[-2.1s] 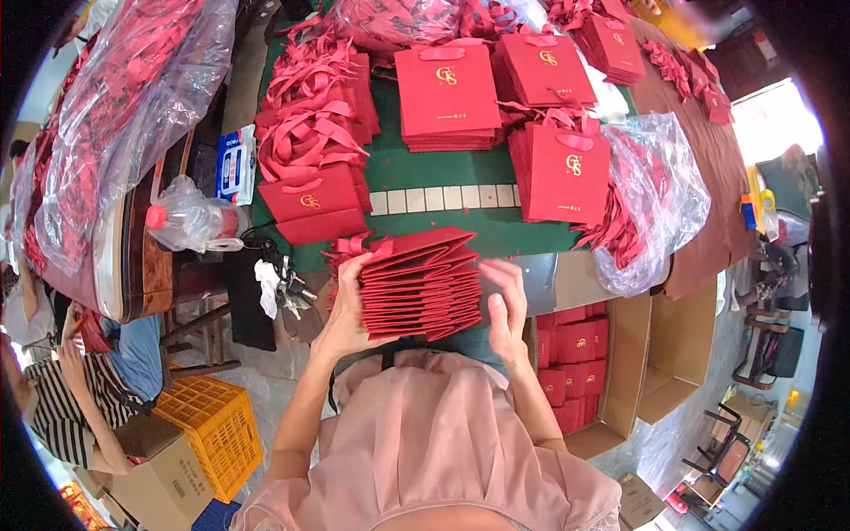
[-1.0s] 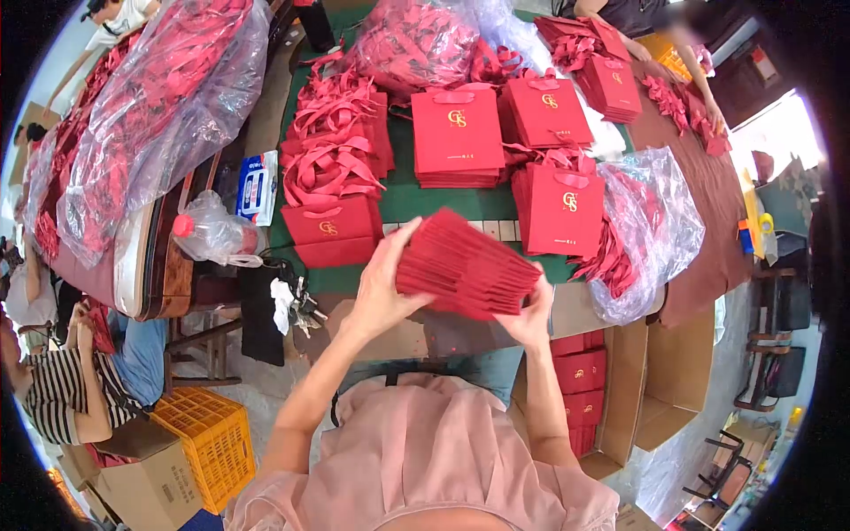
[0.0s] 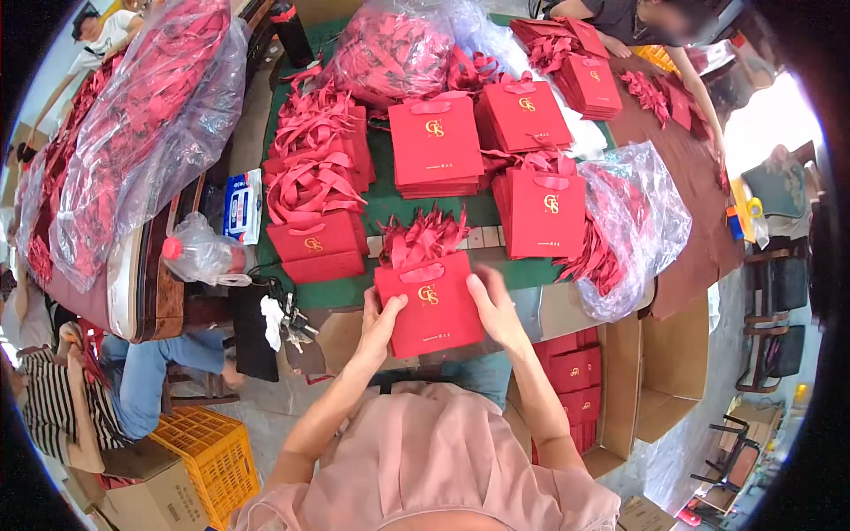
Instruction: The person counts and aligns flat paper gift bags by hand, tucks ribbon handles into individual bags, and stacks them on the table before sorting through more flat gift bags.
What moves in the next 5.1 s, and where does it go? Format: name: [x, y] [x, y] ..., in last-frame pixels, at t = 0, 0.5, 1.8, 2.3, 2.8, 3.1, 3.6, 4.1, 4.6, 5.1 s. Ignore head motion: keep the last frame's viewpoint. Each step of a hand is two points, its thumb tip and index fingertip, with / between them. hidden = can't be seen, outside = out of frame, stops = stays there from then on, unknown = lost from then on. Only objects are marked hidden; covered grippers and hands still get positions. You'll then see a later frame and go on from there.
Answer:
stack of red gift bags: [429, 297] [437, 296] [461, 235] stops
left hand: [402, 292]/[387, 282] [420, 291]/[400, 274] [441, 234]/[414, 223] [441, 234]/[413, 221] [420, 246]/[388, 222] [312, 251]/[274, 233] [275, 210]/[275, 207] [261, 190]/[272, 190] [259, 199]/[273, 201] [254, 216]/[273, 201]
right hand: [469, 279]/[477, 269] [478, 264]/[467, 262] [498, 259]/[495, 254] [492, 286]/[514, 277] [437, 315]/[443, 298] [365, 276]/[386, 233] [344, 236]/[378, 203] [340, 227]/[364, 196] [345, 229]/[364, 205] [326, 251]/[362, 203]

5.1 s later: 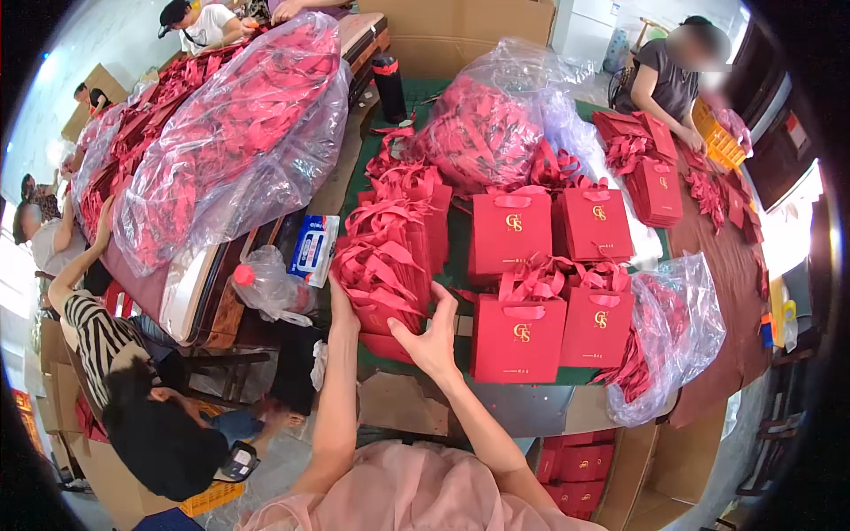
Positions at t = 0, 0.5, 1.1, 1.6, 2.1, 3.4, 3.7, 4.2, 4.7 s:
stack of red gift bags with loose ribbons: [382, 281] [382, 302] [422, 369] [409, 382] [392, 375] [414, 380] stops
left hand: [328, 264]/[347, 253] [328, 310]/[348, 288] [384, 374]/[388, 362] [433, 421]/[375, 362] [421, 406]/[406, 386] [380, 358]/[400, 335] [385, 375]/[377, 354] [392, 392]/[387, 386] [389, 395]/[382, 391]
right hand: [393, 320]/[436, 284] [396, 357]/[440, 303] [453, 415]/[461, 387] [446, 417]/[451, 390] [428, 418]/[435, 393] [433, 417]/[453, 384] stops

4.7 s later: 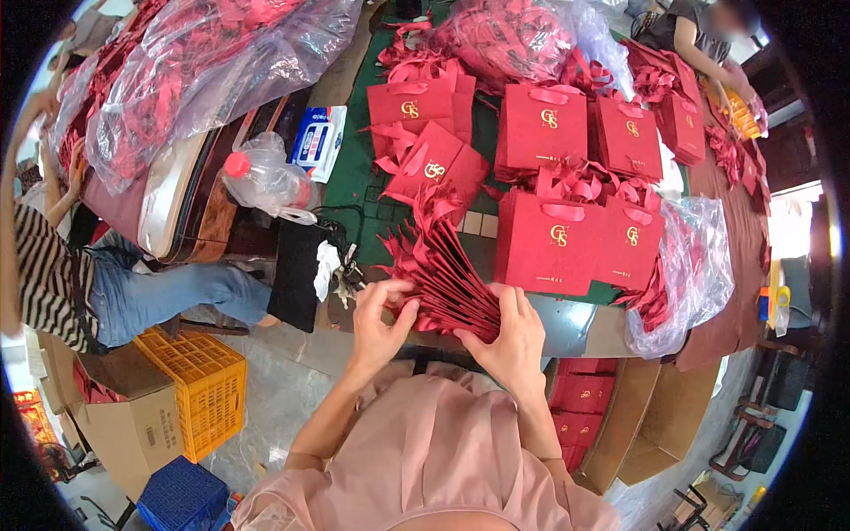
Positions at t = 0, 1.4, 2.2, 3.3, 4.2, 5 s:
stack of red gift bags with loose ribbons: [446, 281] [454, 297] [459, 299] [450, 301] [471, 310] [466, 313]
left hand: [409, 302]/[402, 298] [417, 266]/[416, 250] [458, 318]/[457, 237] [447, 329]/[407, 253] [447, 337]/[424, 268] [429, 335]/[424, 272]
right hand: [464, 330]/[493, 293] [468, 347]/[501, 303] [479, 340]/[503, 313] [471, 334]/[491, 297] [497, 343]/[543, 304] [489, 349]/[531, 333]

